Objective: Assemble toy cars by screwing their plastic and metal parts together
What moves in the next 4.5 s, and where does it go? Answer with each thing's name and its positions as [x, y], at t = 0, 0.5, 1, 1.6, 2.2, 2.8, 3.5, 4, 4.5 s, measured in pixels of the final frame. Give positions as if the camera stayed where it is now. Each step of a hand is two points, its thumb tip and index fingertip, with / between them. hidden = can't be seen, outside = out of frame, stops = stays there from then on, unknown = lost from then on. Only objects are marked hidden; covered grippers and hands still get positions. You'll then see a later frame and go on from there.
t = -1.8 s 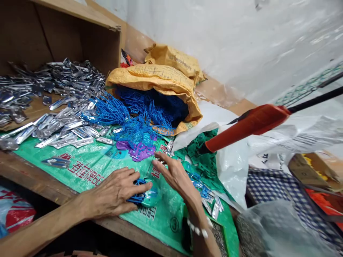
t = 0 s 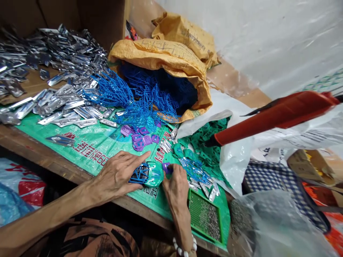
purple car roof piece: [167, 168] [138, 169] [137, 171] [135, 172] [135, 172] [135, 166] [138, 172] stops
left hand: [142, 181]/[151, 151] [137, 177]/[146, 144] [135, 182]/[146, 142] [132, 188]/[146, 151] [134, 178]/[140, 173] [133, 172]/[138, 159] [137, 177]/[146, 166] [138, 177]/[144, 171] [137, 177]/[143, 172]
right hand: [167, 168]/[167, 168] [141, 176]/[138, 169] [141, 180]/[137, 170] [137, 181]/[138, 169] [148, 190]/[149, 174] stops

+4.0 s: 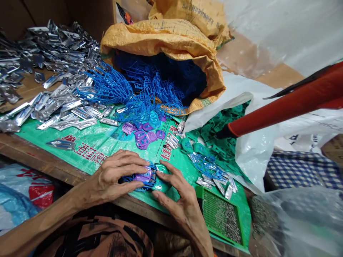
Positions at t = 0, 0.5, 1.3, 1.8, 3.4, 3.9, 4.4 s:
teal toy car with blue frame: [146, 176] [145, 176] [151, 178] [151, 176] [174, 182] [177, 184] [178, 184]
orange electric screwdriver: [292, 104] [292, 104] [292, 104] [292, 104] hidden outside outside
left hand: [143, 179]/[149, 172] [141, 179]/[148, 173] [147, 175]/[158, 171] [144, 179]/[162, 166] [169, 185]/[187, 174] [171, 189]/[191, 176] [171, 186]/[192, 176]
right hand: [155, 192]/[156, 174] [154, 191]/[155, 173] [151, 192]/[160, 164] [151, 197]/[174, 158] unknown

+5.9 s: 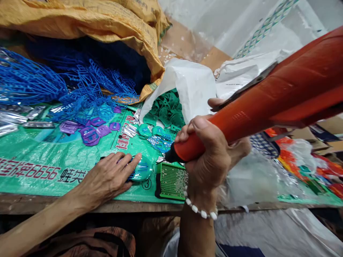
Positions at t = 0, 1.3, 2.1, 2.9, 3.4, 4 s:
orange electric screwdriver: [268, 106] [225, 109] [265, 120] [251, 136] [258, 137] [258, 138]
right hand: [196, 114]/[215, 100] [172, 119]/[187, 110] [188, 131]/[201, 123] [198, 137]/[215, 127] [202, 140]/[211, 134] [205, 139]/[218, 132]

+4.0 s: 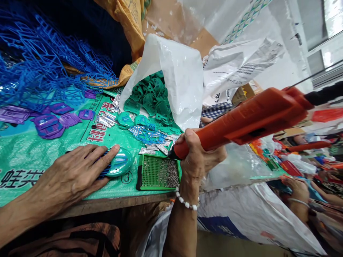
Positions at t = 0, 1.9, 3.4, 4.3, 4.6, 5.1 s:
orange electric screwdriver: [240, 124] hidden hidden [239, 126] [237, 126] [270, 118]
right hand: [188, 126]/[202, 119] [135, 107]/[149, 80] [121, 130]/[150, 95] [189, 129]/[205, 120] [187, 130]/[202, 121] [201, 120]/[220, 109]

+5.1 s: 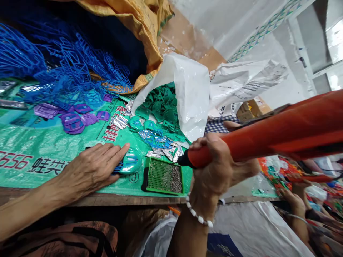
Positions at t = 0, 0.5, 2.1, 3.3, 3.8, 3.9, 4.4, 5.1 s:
teal toy car with blue frame: [119, 161] [123, 163] [120, 161] [115, 161] [113, 162] [115, 162] [112, 163] [111, 163]
orange electric screwdriver: [271, 134] [222, 85] [271, 127] [247, 139] [267, 132] [258, 126] hidden [179, 72]
left hand: [117, 165]/[130, 147] [118, 165]/[128, 147] [124, 171]/[131, 148] [107, 169]/[115, 164] [103, 165]/[114, 160] [105, 165]/[114, 157] stops
right hand: [211, 130]/[228, 122] [155, 97]/[175, 81] [198, 136]/[215, 124] [194, 139]/[203, 135] [208, 131]/[225, 122] unknown

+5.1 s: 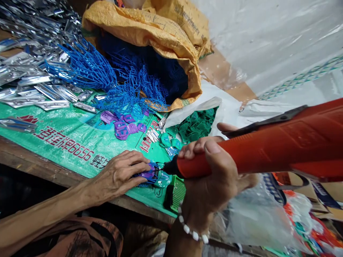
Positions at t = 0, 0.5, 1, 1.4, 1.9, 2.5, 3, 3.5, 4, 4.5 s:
orange electric screwdriver: [271, 147] [269, 146] [271, 149] [268, 146] [266, 148] [259, 150] [252, 151] [288, 158] [313, 215] hidden
left hand: [146, 176]/[153, 170] [145, 177]/[153, 175] [145, 177]/[153, 175] [145, 177]/[154, 175] [145, 177]/[154, 176] [145, 177]/[151, 176] [145, 177]/[148, 176] [145, 176]/[147, 175] [141, 178]/[157, 174] [146, 176]/[152, 165]
right hand: [205, 139]/[229, 124] [204, 139]/[229, 123] [207, 142]/[227, 139] [208, 139]/[230, 129] [208, 141]/[228, 135] [206, 142]/[229, 132] [197, 143]/[214, 134] [210, 146]/[233, 134] [241, 186]/[259, 182] unknown

